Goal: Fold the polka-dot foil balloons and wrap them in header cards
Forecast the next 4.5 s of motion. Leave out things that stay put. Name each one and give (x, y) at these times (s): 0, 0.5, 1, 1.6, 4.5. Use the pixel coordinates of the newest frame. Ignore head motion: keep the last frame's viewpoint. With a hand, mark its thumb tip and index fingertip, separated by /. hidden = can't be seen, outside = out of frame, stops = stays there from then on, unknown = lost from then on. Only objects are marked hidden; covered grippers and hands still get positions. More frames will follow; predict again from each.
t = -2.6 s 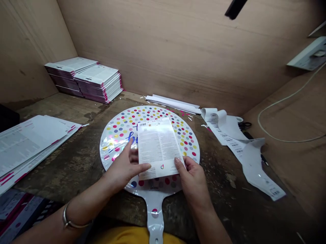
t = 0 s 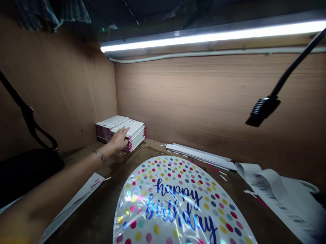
polka-dot happy birthday foil balloon: (177, 205) (177, 205) (177, 205) outside outside
left hand: (129, 140)/(129, 131) (144, 214)/(144, 192) outside outside outside/(243, 241)

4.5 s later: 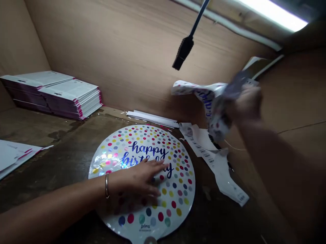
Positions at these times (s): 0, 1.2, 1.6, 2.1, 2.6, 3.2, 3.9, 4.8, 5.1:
polka-dot happy birthday foil balloon: (216, 103) (145, 171) (145, 159) (145, 155) (145, 156) (145, 156) (147, 158) (156, 164) (141, 187)
left hand: (160, 185)/(168, 158) (95, 181)/(110, 178) (110, 147)/(104, 154) (110, 153)/(103, 158) (107, 151)/(100, 155) (144, 195)/(150, 174) (121, 183)/(126, 164) (137, 176)/(145, 173) (124, 188)/(130, 182)
right hand: (230, 92)/(223, 98) (181, 200)/(171, 183) (181, 164)/(183, 172) (183, 162)/(182, 168) (182, 164)/(183, 170) (163, 177)/(163, 164) (165, 185)/(160, 172) (160, 223)/(150, 201) (174, 203)/(165, 182)

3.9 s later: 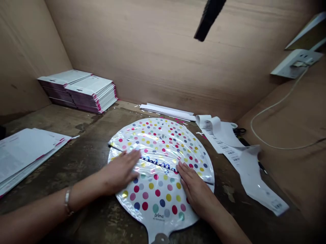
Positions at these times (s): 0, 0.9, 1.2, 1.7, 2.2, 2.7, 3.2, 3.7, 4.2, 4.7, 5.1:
polka-dot happy birthday foil balloon: (160, 150) (171, 157) (156, 178) (152, 193) (156, 156) (153, 157) (153, 159) (154, 158) (147, 156) stops
left hand: (136, 173)/(141, 156) (151, 167)/(159, 166) (139, 178)/(144, 173) (128, 175)/(136, 172) (128, 158)/(130, 159) (126, 163)/(129, 161) (132, 160)/(137, 154) (154, 173)/(156, 154) (126, 151)/(126, 139) (135, 140)/(128, 141) (138, 139)/(135, 140)
right hand: (180, 179)/(175, 166) (175, 216)/(164, 193) (190, 198)/(181, 176) (185, 185)/(176, 176) (181, 162)/(181, 167) (182, 160)/(185, 166) (178, 159)/(181, 164) (168, 180)/(169, 162) (159, 166)/(157, 154) stops

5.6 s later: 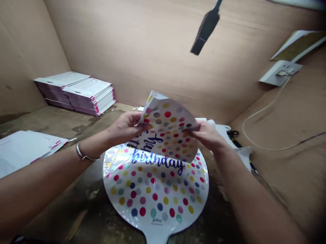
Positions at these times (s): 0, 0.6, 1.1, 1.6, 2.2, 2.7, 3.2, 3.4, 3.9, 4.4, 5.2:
polka-dot happy birthday foil balloon: (164, 127) (153, 184) (154, 168) (152, 169) (161, 170) (167, 173) (161, 180) (156, 188) (160, 185) (160, 165) (165, 164)
left hand: (153, 128)/(154, 126) (128, 179)/(135, 181) (133, 169)/(129, 171) (131, 169)/(135, 160) (153, 173)/(155, 156) (152, 174)/(156, 156) (146, 179)/(153, 179) (144, 184)/(150, 186) (144, 185)/(149, 185) (148, 166)/(146, 166) (158, 177)/(162, 171)
right hand: (183, 133)/(182, 127) (183, 199)/(173, 193) (176, 171)/(178, 178) (174, 169)/(175, 175) (171, 183)/(168, 168) (160, 160)/(161, 154) (171, 170)/(167, 160) (176, 201)/(160, 180) (172, 189)/(160, 184) (174, 168)/(175, 172) (175, 176)/(168, 162)

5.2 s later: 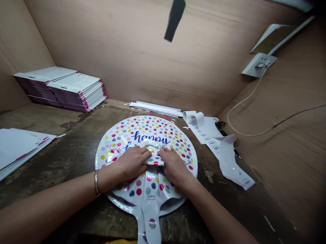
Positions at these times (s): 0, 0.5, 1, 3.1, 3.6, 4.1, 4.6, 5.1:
polka-dot happy birthday foil balloon: (154, 154) (177, 189) (176, 201) hidden hidden (217, 181) (157, 176) (182, 168)
white printed header card sleeve: (15, 144) (15, 144) (15, 144) outside outside (142, 179) (134, 179) (142, 173)
left hand: (147, 165)/(151, 160) (167, 191)/(171, 189) (152, 197)/(159, 188) outside outside (128, 206)/(136, 179) (134, 203)/(145, 159) (134, 195)/(144, 153)
right hand: (163, 164)/(157, 152) (192, 194)/(173, 173) (183, 202)/(174, 186) unknown

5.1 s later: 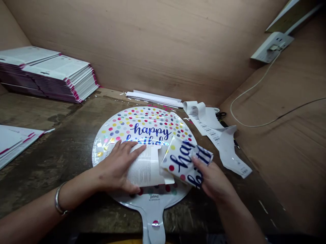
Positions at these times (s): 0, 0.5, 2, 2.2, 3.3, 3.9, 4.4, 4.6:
polka-dot happy birthday foil balloon: (186, 161) (170, 171) hidden hidden hidden hidden hidden hidden
left hand: (137, 190)/(145, 147) (138, 195)/(149, 150) (136, 185)/(143, 175) (137, 186)/(143, 172) (136, 186)/(142, 173) (134, 186)/(141, 172) (131, 185)/(138, 171) (131, 182)/(139, 170)
right hand: (189, 155)/(187, 148) (175, 163)/(173, 160) (155, 179)/(153, 184) (149, 179)/(145, 181) (144, 180)/(140, 182) (156, 172)/(155, 176) (180, 203)/(182, 210) (192, 188)/(186, 177)

